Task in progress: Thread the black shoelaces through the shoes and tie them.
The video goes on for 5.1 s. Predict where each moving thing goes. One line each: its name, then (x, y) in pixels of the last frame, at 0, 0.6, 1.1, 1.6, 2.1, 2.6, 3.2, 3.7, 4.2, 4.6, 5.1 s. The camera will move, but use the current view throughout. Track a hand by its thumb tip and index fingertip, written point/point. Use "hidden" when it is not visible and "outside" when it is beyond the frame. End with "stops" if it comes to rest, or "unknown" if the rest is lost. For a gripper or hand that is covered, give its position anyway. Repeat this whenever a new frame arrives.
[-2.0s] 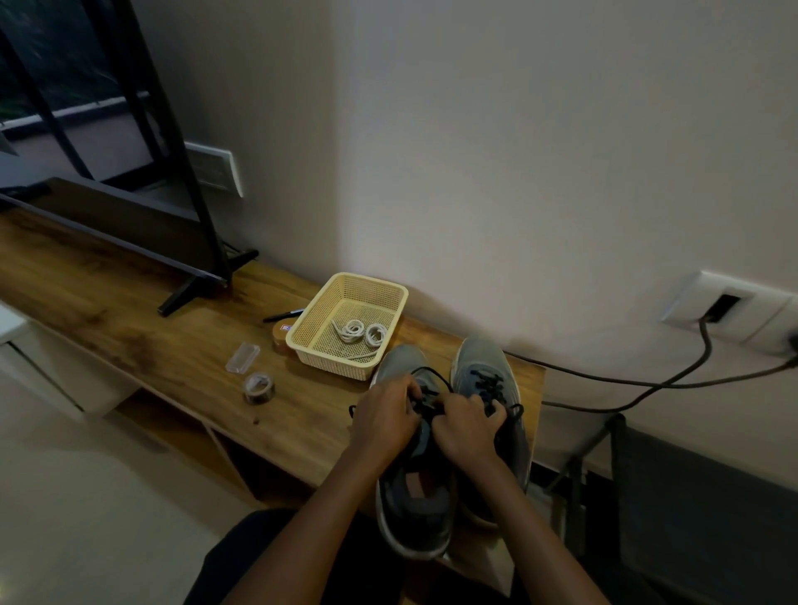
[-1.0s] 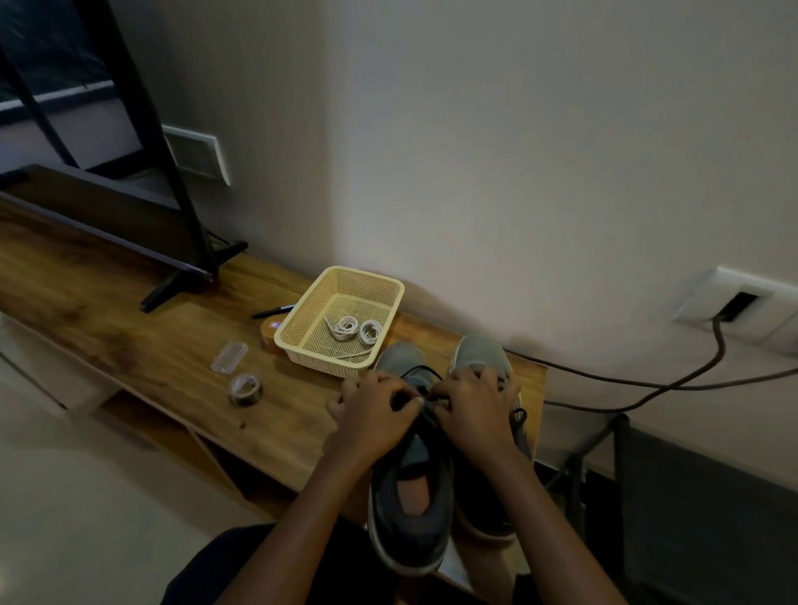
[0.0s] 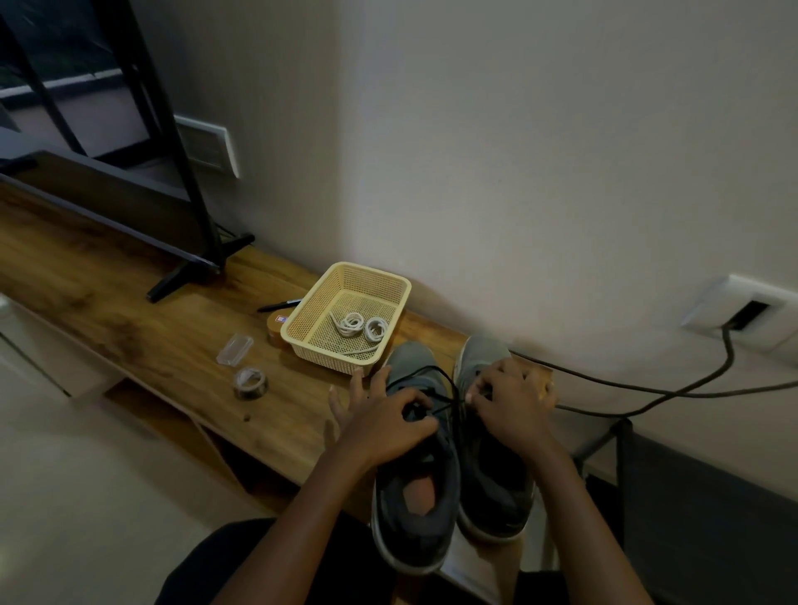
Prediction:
left hand: (434, 418)/(431, 403) (443, 428)/(434, 402) (446, 434)/(435, 404) (447, 451)/(435, 396) (423, 417)/(408, 418) (422, 420)/(406, 421) (424, 421)/(403, 405) stops
right hand: (471, 386)/(470, 395) (468, 385)/(465, 386) (444, 401)/(436, 393) (491, 377)/(490, 371) (453, 393)/(447, 396) (448, 397)/(438, 382) (461, 391)/(456, 376) (451, 399)/(449, 396) (442, 398)/(437, 393) (455, 402)/(444, 386) (460, 385)/(456, 374)

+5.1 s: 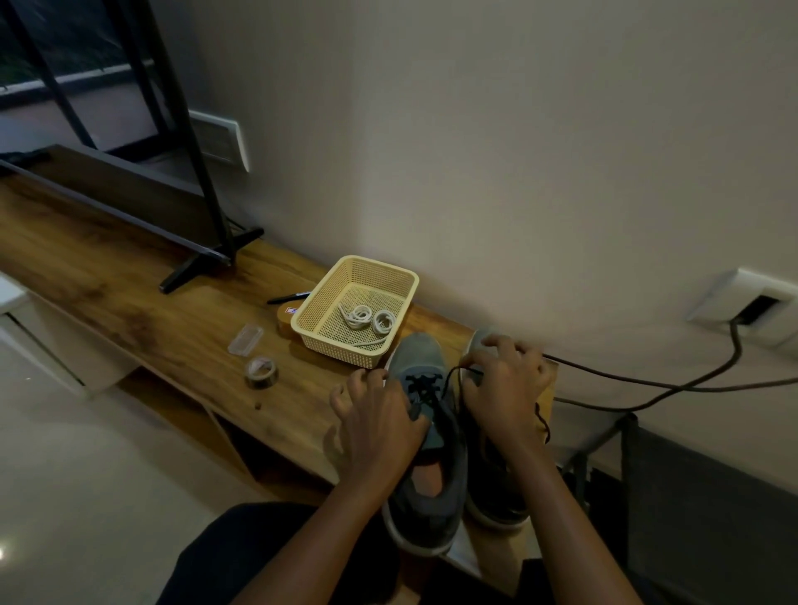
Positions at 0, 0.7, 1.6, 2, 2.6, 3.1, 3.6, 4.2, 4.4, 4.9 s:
black shoelace: (433, 387) (433, 389) (435, 389) (436, 394) (462, 388) (632, 399) hidden (434, 394) (432, 390) (413, 400)
left hand: (426, 408)/(407, 395) (424, 408)/(406, 394) (425, 403)/(410, 385) (430, 396)/(435, 374) (434, 346)/(454, 339) (709, 289)/(734, 229) unknown
right hand: (467, 376)/(464, 366) (476, 367)/(475, 362) (477, 374)/(462, 364) (458, 386)/(443, 388) (482, 353)/(477, 354) (748, 246)/(766, 228) unknown

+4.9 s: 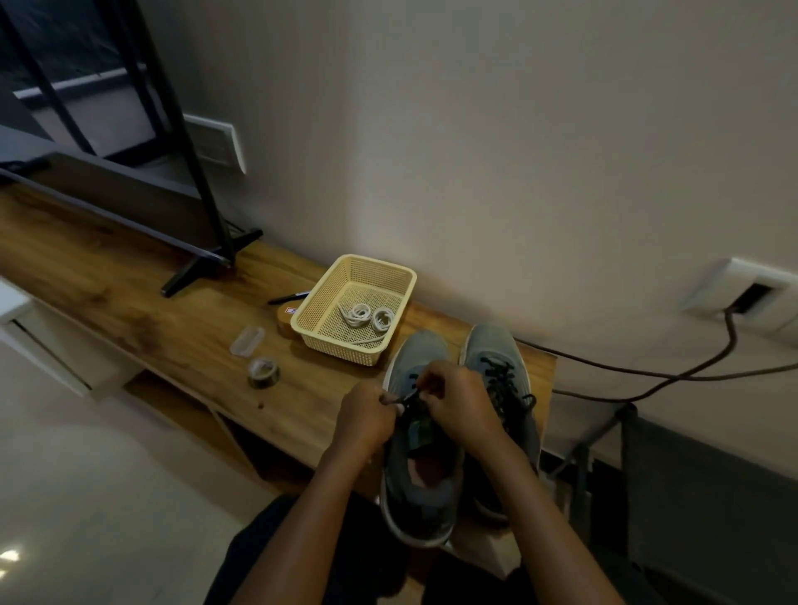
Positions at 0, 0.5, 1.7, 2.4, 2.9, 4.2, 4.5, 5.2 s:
grey sneaker: (421, 443) (418, 444) (420, 439) (418, 436) (413, 433) (404, 432) stops
left hand: (401, 405)/(402, 410) (401, 402)/(402, 411) (386, 381)/(395, 393) (399, 383)/(400, 382) (385, 375)/(388, 364) (375, 374)/(381, 383) stops
right hand: (427, 389)/(417, 384) (422, 393)/(414, 387) (437, 402)/(447, 417) (433, 407)/(450, 406) (435, 403)/(446, 405) (474, 430)/(493, 443) (431, 432)/(441, 447) (449, 407)/(453, 417)

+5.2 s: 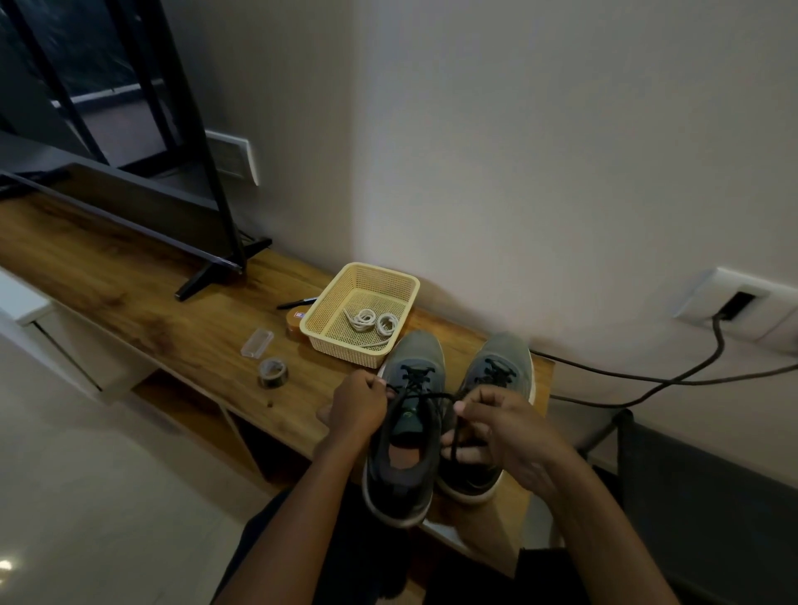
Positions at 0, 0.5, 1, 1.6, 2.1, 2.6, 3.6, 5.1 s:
grey sneaker: (405, 429) (404, 431) (407, 430) (407, 433) (406, 441) (406, 451) (412, 447) (411, 447)
left hand: (377, 373)/(384, 386) (373, 377)/(380, 385) (361, 367)/(370, 377) (352, 372)/(365, 384) (350, 373)/(355, 380) (349, 374)/(359, 371) (380, 388)/(387, 401) (396, 387)/(397, 396)
right hand: (451, 403)/(455, 413) (453, 448)/(451, 441) (470, 423)/(469, 435) (463, 461)/(452, 436) (493, 478)/(461, 468) (504, 493)/(482, 501) (451, 424)/(454, 424) (435, 412)/(443, 418)

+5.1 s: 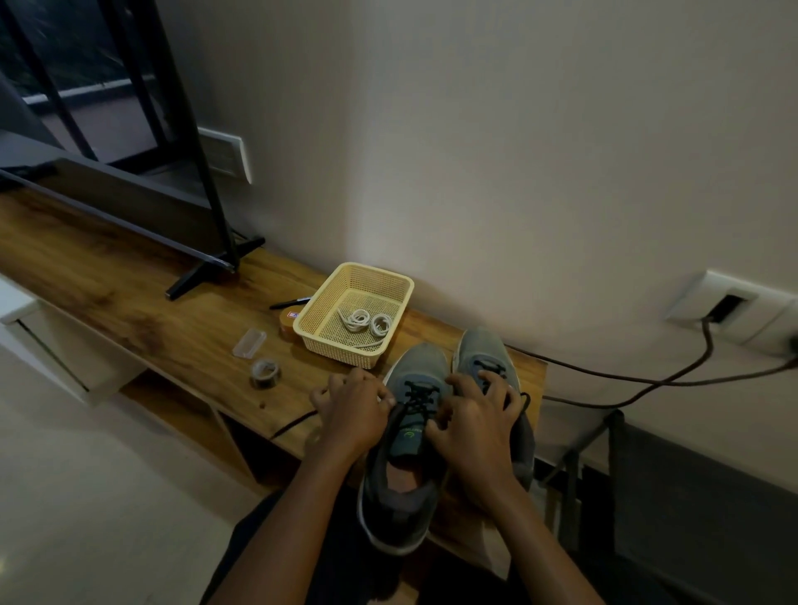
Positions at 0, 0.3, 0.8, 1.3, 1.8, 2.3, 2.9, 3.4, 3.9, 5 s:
black shoelace: (415, 399) (403, 400) (413, 399) (407, 401) (414, 399) (413, 399) (395, 354) (410, 368) (394, 354) (425, 391)
left hand: (390, 388)/(391, 397) (312, 356)/(316, 357) (393, 397)/(400, 400) (370, 387)/(381, 399) (392, 398)/(394, 406) (380, 411)/(375, 426) (344, 321)/(375, 329) (397, 350)/(401, 361) (301, 318)/(315, 322) (423, 403)/(421, 399)
right hand: (429, 413)/(437, 419) (433, 420)/(441, 422) (449, 392)/(451, 392) (451, 395)/(451, 401) (447, 397)/(447, 403) (449, 390)/(448, 400) (432, 362)/(430, 360) (425, 360)/(426, 357) (441, 362)/(437, 364) (451, 421)/(454, 404)

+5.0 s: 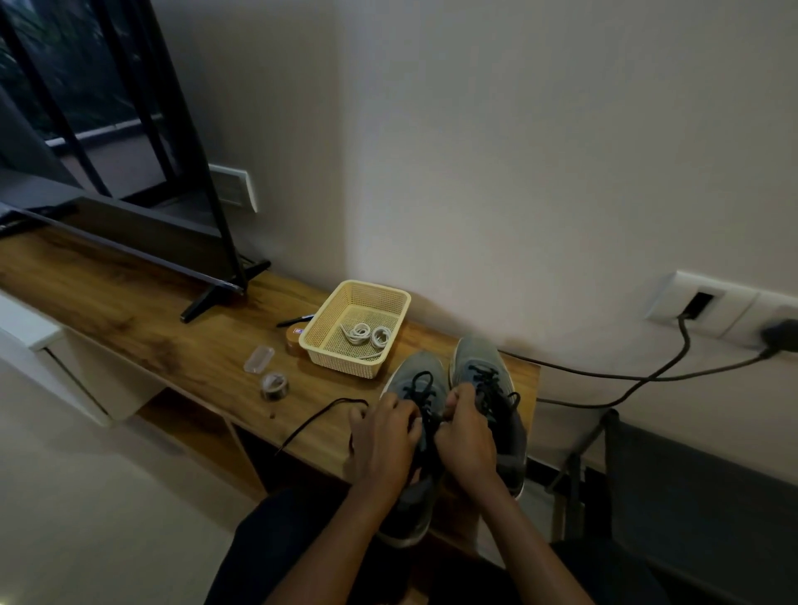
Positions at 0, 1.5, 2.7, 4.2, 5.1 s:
left hand: (420, 404)/(418, 402) (409, 421)/(401, 389) (432, 426)/(420, 447) (431, 422)/(421, 416) (428, 422)/(421, 415)
right hand: (446, 421)/(448, 405) (444, 402)/(441, 394) (467, 396)/(468, 393) (447, 400)/(447, 401) (473, 385)/(468, 388)

